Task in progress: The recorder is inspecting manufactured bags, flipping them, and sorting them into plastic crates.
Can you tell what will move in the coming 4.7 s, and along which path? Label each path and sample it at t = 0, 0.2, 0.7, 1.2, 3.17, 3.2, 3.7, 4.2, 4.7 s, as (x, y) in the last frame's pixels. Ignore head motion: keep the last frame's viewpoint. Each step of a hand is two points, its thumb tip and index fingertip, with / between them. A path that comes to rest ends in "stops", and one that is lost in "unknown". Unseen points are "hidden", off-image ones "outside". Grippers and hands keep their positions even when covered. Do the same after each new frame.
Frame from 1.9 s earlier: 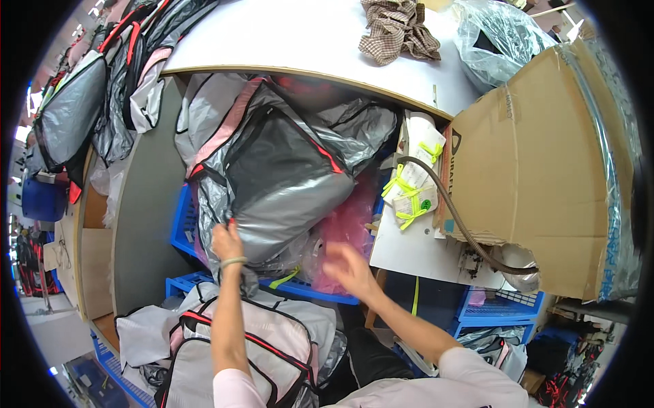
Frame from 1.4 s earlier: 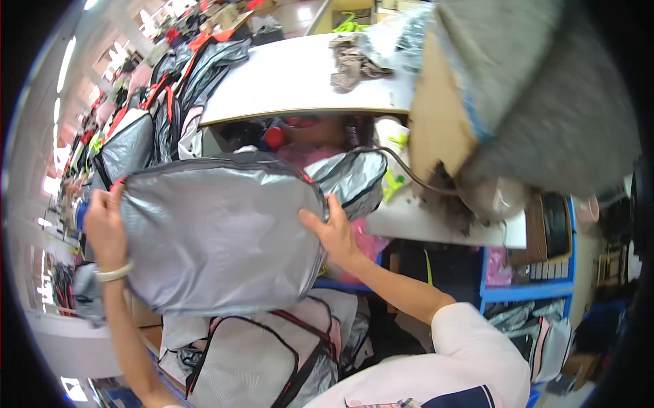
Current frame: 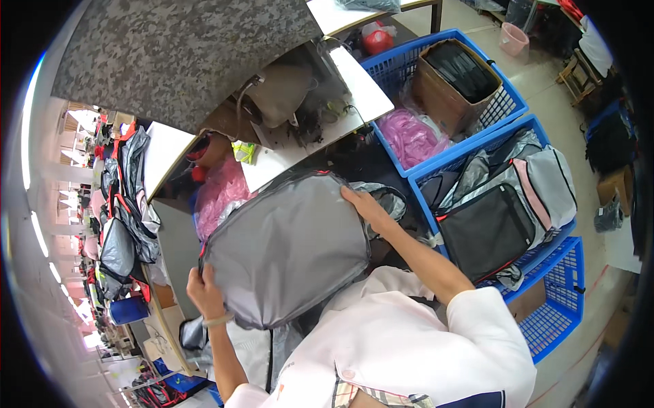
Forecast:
gray and pink backpack with black panel: (284, 250) (266, 241) (266, 206) (267, 194) (290, 191) (290, 191) (294, 187) (296, 191) (300, 194)
left hand: (207, 263)/(206, 277) (180, 257)/(180, 273) (195, 221)/(200, 232) (186, 216)/(191, 224) (257, 148)/(249, 153) (257, 149)/(249, 154) (264, 146)/(256, 150) (271, 142)/(262, 148) (278, 151)/(270, 154)
right hand: (345, 189)/(343, 202) (324, 180)/(326, 196) (316, 159)/(324, 169) (309, 149)/(311, 160) (297, 139)/(298, 145) (298, 139)/(299, 145) (304, 136)/(305, 142) (312, 136)/(312, 142) (320, 141)/(320, 151)

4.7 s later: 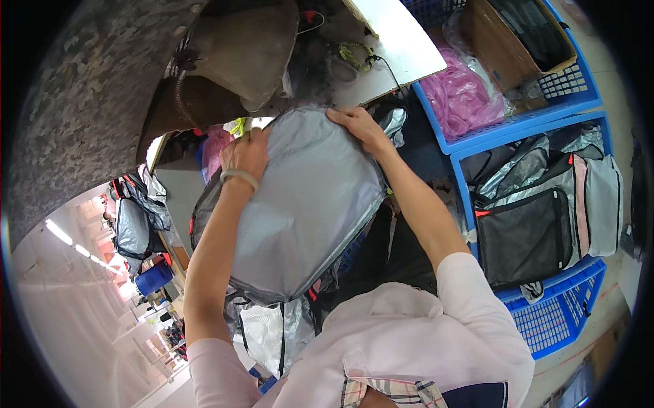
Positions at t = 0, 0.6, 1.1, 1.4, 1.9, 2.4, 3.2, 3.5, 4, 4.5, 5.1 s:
gray and pink backpack with black panel: (301, 204) (287, 205) (291, 196) (286, 217) (251, 280) (310, 236) (316, 209) (313, 198) (314, 189) (315, 187) (322, 186)
left hand: (267, 136)/(257, 139) (246, 135)/(237, 141) (256, 125)/(246, 129) (215, 245)/(191, 243) (142, 261)/(144, 276) (241, 208)/(236, 203) (272, 157)/(257, 160) (263, 136)/(253, 134) (261, 123)/(250, 120) (271, 118)/(259, 119) (285, 113)/(273, 115)
right hand: (330, 111)/(332, 121) (294, 109)/(298, 121) (306, 102)/(310, 116) (316, 126)/(314, 134) (371, 193)/(357, 206) (302, 171)/(302, 152) (308, 130)/(318, 133) (301, 117)/(313, 119) (301, 103)/(311, 106) (312, 103)/(317, 106) (323, 105)/(329, 109)

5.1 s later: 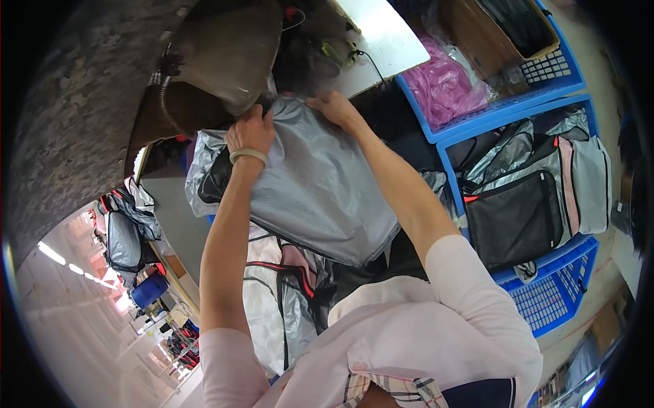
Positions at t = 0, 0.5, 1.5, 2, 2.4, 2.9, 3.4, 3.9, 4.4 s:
gray and pink backpack with black panel: (312, 184) (308, 236) (270, 377) (270, 309) (259, 258) (253, 203) (262, 200) (267, 206) (302, 215)
left hand: (271, 113)/(258, 115) (231, 218)/(225, 218) (348, 381)/(340, 376) (241, 274)/(234, 271) (221, 202)/(218, 202) (212, 136)/(209, 135) (214, 134)/(210, 134) (212, 155)/(203, 145) (245, 200)/(237, 200)
right hand: (308, 102)/(313, 106) (360, 189)/(364, 183) (294, 331)/(291, 319) (311, 268)/(308, 234) (307, 182)/(313, 164) (295, 110)/(300, 106) (293, 99)/(295, 96) (308, 106)/(311, 103) (379, 145)/(382, 142)

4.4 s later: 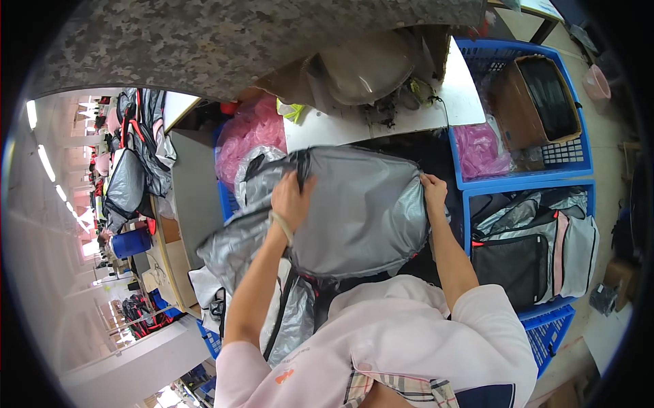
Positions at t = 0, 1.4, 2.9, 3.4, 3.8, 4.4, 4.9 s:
gray and pink backpack with black panel: (347, 212) (379, 194) (570, 280) (568, 246) (554, 272) (532, 247) (531, 252)
gray backpack with white panel: (276, 311) (276, 311) (276, 311) (276, 311) (276, 311) (276, 311) (259, 339)
left hand: (312, 179)/(299, 177) (356, 132)/(335, 135) (544, 265)/(546, 248) (280, 298)/(280, 297) (482, 295)/(502, 270) (410, 287)/(403, 273) (256, 356)/(264, 363)
right hand: (424, 177)/(425, 175) (416, 197)/(421, 198) (555, 294)/(565, 288) (558, 242)/(553, 245) (540, 311)/(544, 310) (524, 287)/(529, 283) (489, 230)/(492, 227)

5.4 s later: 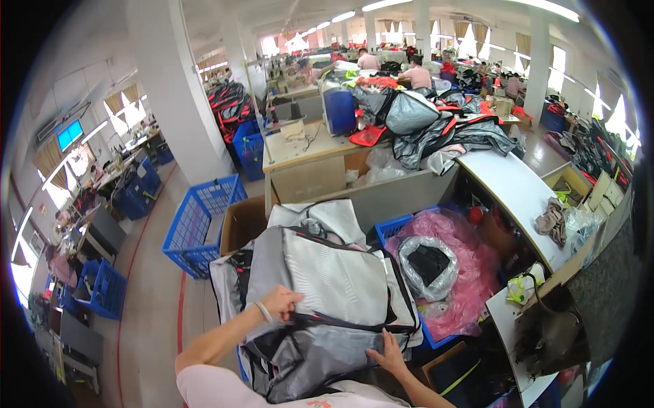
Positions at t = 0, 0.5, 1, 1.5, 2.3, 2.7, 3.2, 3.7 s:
gray backpack with white panel: (327, 301) (402, 289) (445, 314) (449, 308) (497, 338) (501, 337) (508, 342) (505, 347)
left hand: (307, 297)/(295, 309) (479, 297)/(468, 314) (470, 322)/(466, 320) (446, 247)/(433, 245) (533, 288)/(530, 283) (537, 287)/(534, 279) (544, 289)/(542, 283) (540, 293)/(539, 286)
right hand: (370, 350)/(385, 327) (467, 338)/(468, 325) (488, 363)/(491, 362) (461, 353)/(482, 355) (512, 355)/(507, 356) (515, 353)/(510, 353) (524, 353)/(519, 353) (517, 360)/(513, 358)

